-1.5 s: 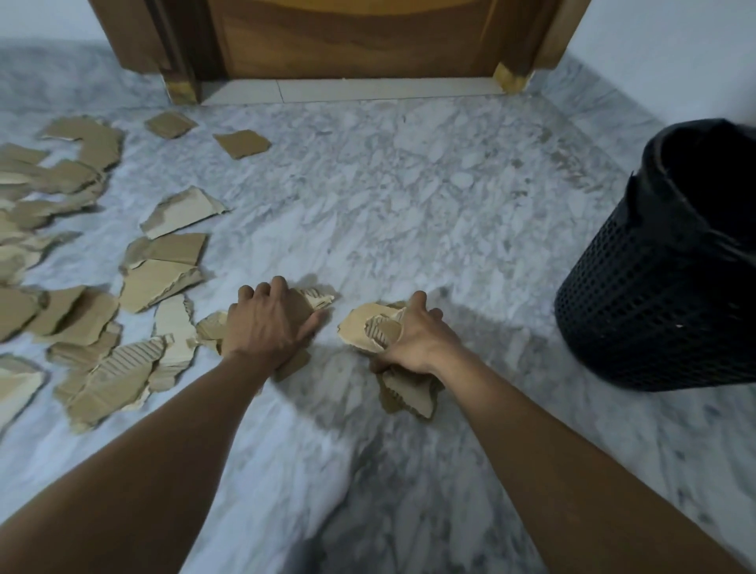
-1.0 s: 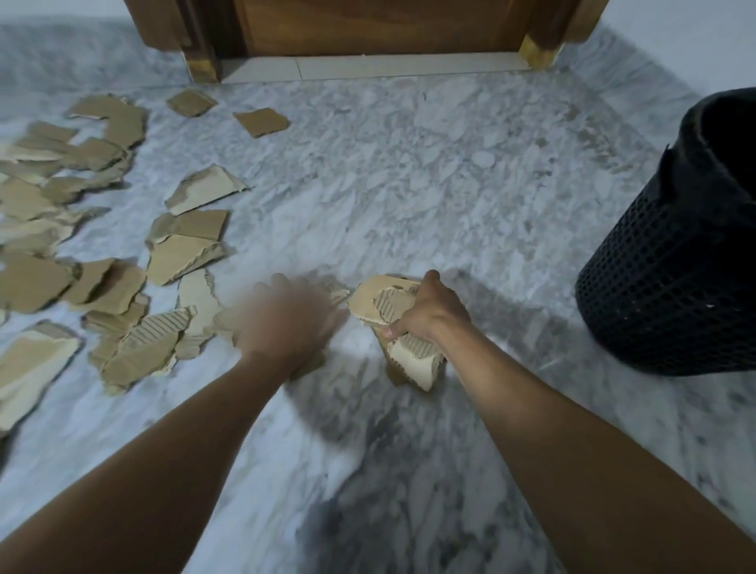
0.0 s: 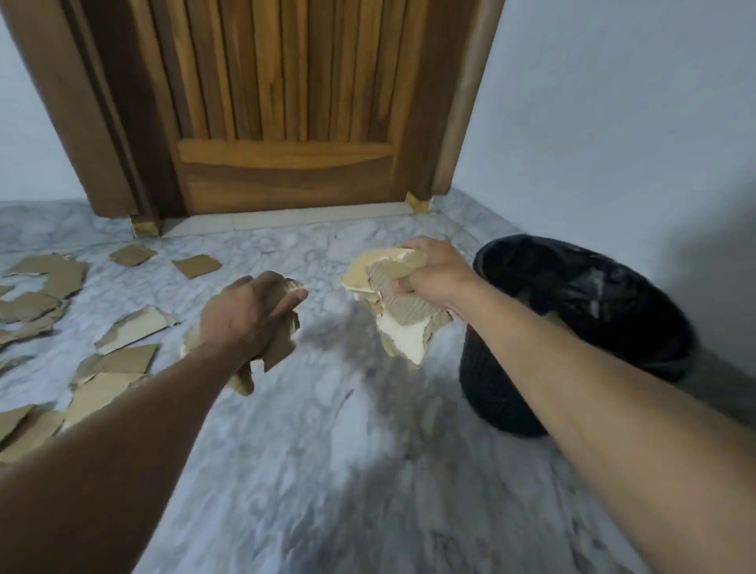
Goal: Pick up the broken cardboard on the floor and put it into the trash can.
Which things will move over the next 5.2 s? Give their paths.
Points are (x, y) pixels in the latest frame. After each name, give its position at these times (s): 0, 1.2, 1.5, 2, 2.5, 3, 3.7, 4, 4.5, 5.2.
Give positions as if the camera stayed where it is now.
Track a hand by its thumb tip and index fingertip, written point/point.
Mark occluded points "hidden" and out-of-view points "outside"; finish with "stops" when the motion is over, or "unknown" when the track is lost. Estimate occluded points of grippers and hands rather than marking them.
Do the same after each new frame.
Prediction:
black mesh trash can with liner: (567, 325) (498, 335) (409, 302) (310, 276) stops
small handful of cardboard scraps: (396, 298) (527, 322) (527, 322) (527, 322) hidden hidden hidden hidden hidden hidden
left hand: (305, 290)/(283, 281) (459, 270)/(460, 262) (355, 249)/(361, 231) (234, 240)/(226, 217) (79, 292)/(54, 287) outside outside outside outside outside
right hand: (390, 285)/(399, 246) (612, 306)/(610, 282) (506, 273)/(499, 263) (387, 226)/(390, 224) (229, 212)/(254, 180) (2, 451)/(97, 377) outside outside outside outside

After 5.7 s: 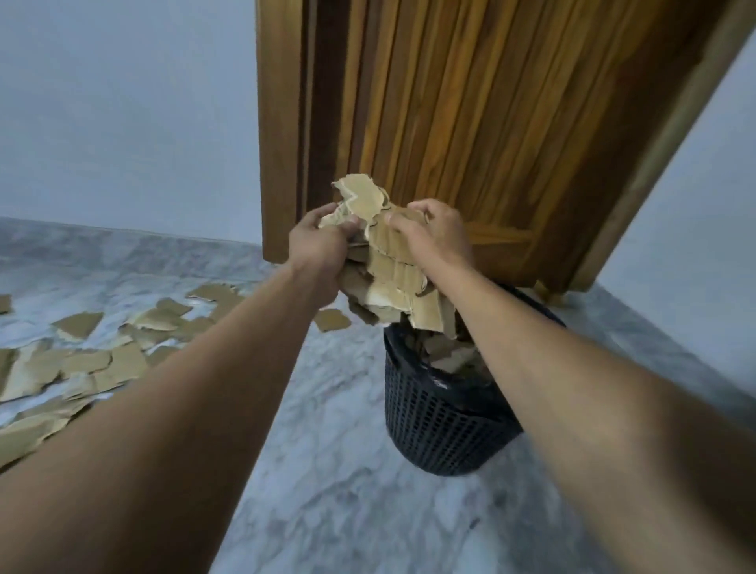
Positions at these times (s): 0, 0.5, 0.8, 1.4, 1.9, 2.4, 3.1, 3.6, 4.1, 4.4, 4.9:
bunch of torn cardboard pieces: (384, 254) (461, 342) (461, 342) hidden hidden hidden hidden hidden hidden hidden hidden
bunch of torn cardboard pieces: hidden hidden hidden outside outside outside outside outside (42, 394) (213, 310) (479, 276)
left hand: (356, 221)/(344, 209) (446, 278)/(435, 270) (315, 288)/(315, 276) outside outside outside outside outside (8, 366)/outside (187, 275)/(170, 266) (464, 240)/(437, 225)
right hand: (384, 209)/(401, 210) (489, 287)/(501, 276) (413, 268)/(429, 255) (58, 550)/(156, 465) outside/(59, 415) (138, 318)/(197, 299) outside/(39, 372) outside (39, 364)/(90, 325) (210, 268)/(250, 243) (487, 239)/(510, 226)

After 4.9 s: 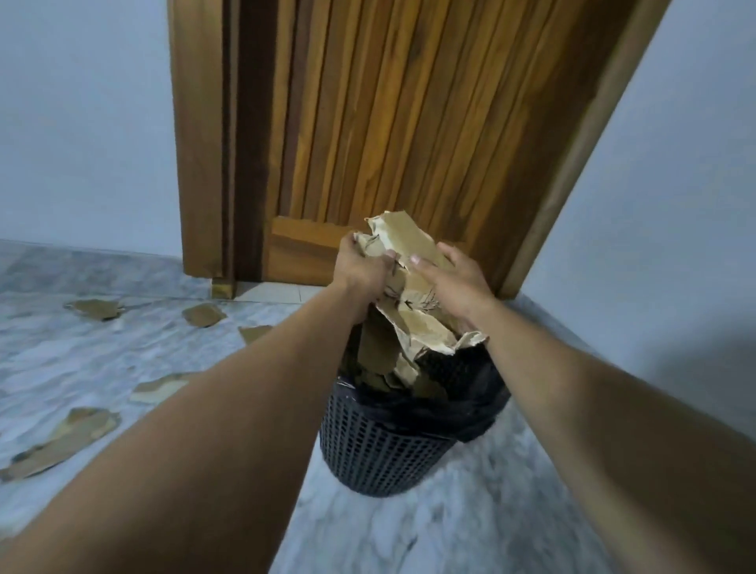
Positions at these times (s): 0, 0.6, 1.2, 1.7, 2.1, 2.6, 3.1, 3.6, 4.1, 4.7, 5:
bunch of torn cardboard pieces: (408, 290) (365, 363) hidden hidden hidden hidden hidden hidden hidden hidden hidden
bunch of corrugated cardboard scraps: hidden hidden (142, 401) (138, 401) (118, 412) (120, 405) outside outside outside outside outside
left hand: (392, 254)/(366, 238) (210, 301)/(209, 294) (141, 409)/(111, 385) (140, 401)/(120, 380) (143, 413)/(136, 407) (116, 419)/(115, 416) outside outside outside outside outside
right hand: (414, 253)/(437, 240) (313, 266)/(336, 252) (221, 339)/(255, 323) (156, 316)/(187, 303) (90, 323)/(111, 309) (126, 385)/(135, 375) (3, 569)/(50, 520) outside/(42, 497) outside outside outside

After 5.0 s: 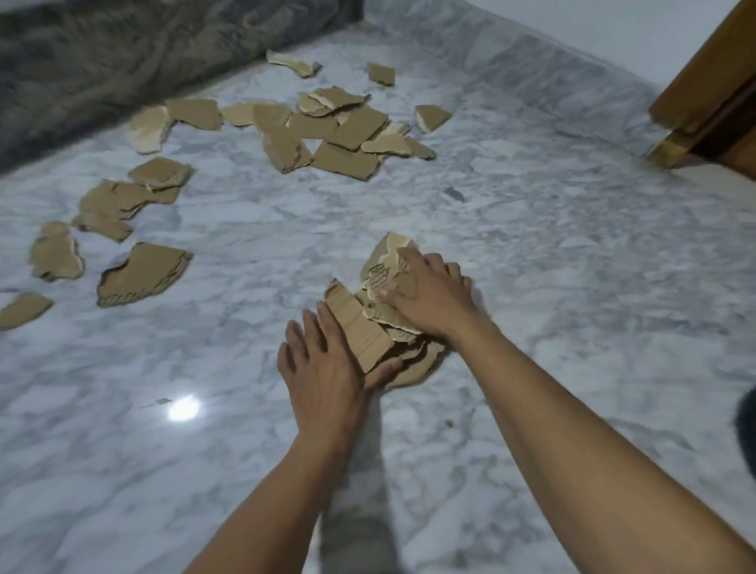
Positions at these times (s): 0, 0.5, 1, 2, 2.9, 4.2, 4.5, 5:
black mesh trash can with liner: (749, 432) (749, 432) (749, 432) (749, 432) outside (633, 122) stops
bunch of corrugated cardboard scraps: (384, 314) (395, 317) (441, 333) outside (653, 100) stops
torn cardboard piece with pale ridge: hidden hidden hidden hidden (571, 287) (469, 254) (379, 223) (259, 188)
left hand: (400, 354)/(318, 305) (382, 321)/(334, 299) (419, 318)/(399, 299) outside outside (276, 185)/(248, 150) (172, 225)/(111, 197) (122, 227)/(53, 216)
right hand: (383, 286)/(403, 255) (382, 296)/(433, 291) (448, 307)/(474, 289) outside outside (460, 269)/(489, 271) (378, 245)/(409, 232) (254, 208)/(289, 190)

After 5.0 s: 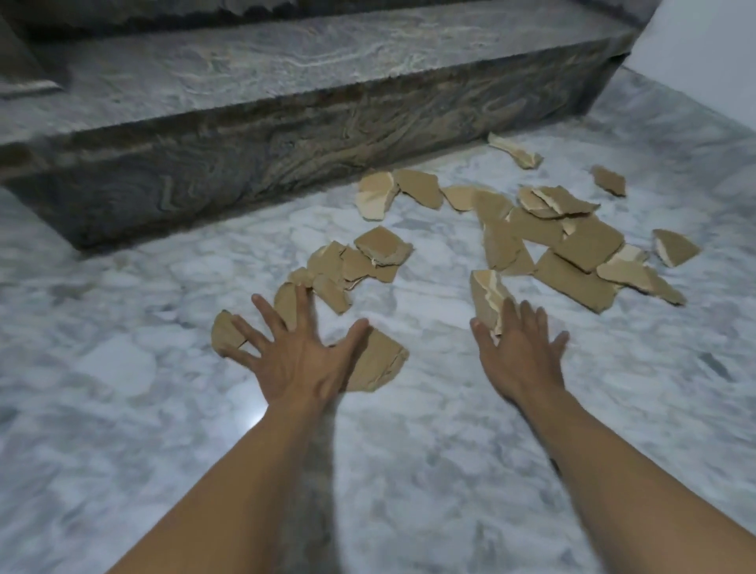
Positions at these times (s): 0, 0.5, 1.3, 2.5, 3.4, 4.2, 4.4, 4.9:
torn cardboard piece with pale ridge: (491, 299) (461, 250) (484, 232) hidden hidden hidden hidden hidden
bunch of flat cardboard pieces: (532, 237) (479, 237) (452, 225) (744, 174) outside stops
stack of tan cardboard pieces: hidden hidden hidden (592, 214) (592, 214) (592, 214) (574, 221) (525, 204)
left hand: (364, 317)/(298, 280) (427, 252)/(388, 232) (465, 211)/(411, 194) outside outside (531, 286)/(482, 236) (536, 271)/(493, 225) (480, 225)/(456, 186)
right hand: (479, 318)/(509, 301) (491, 205)/(519, 187) (488, 175)/(518, 185) outside outside (596, 267)/(636, 254) (586, 263)/(615, 257) (505, 225)/(538, 209)

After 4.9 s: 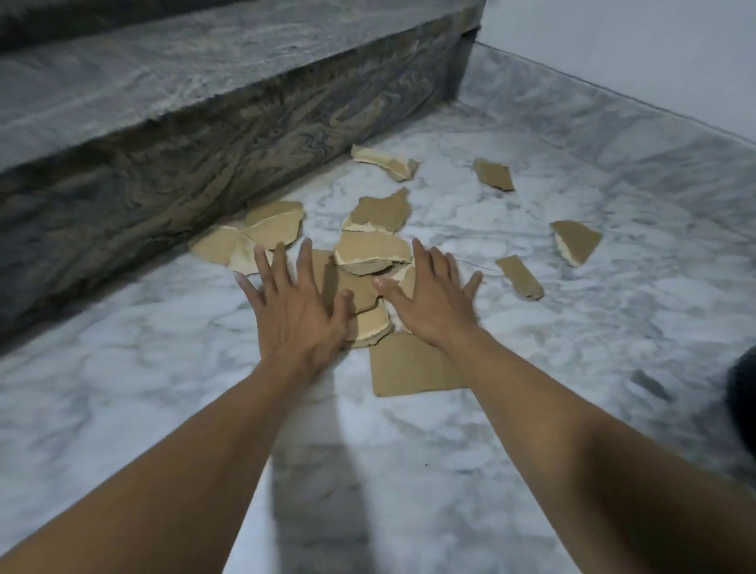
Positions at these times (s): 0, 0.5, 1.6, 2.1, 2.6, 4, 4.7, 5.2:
stack of tan cardboard pieces: (364, 284) (294, 240) (306, 288) (349, 362) outside outside hidden hidden
small pile of flat cardboard pieces: (413, 365) (413, 365) (413, 365) (413, 365) (413, 365) (413, 365) (378, 328) (379, 273)
left hand: (346, 285)/(303, 240) (306, 246)/(269, 238) (283, 285)/(259, 287) (334, 322)/(320, 340) (730, 62)/(661, 82) (613, 322)/(535, 258) (450, 352)/(388, 283) (432, 257)/(389, 222)
right hand: (379, 275)/(418, 238) (340, 205)/(388, 191) (305, 280)/(351, 245) (377, 309)/(397, 288) outside outside (499, 279)/(569, 232) (466, 179)/(507, 159)

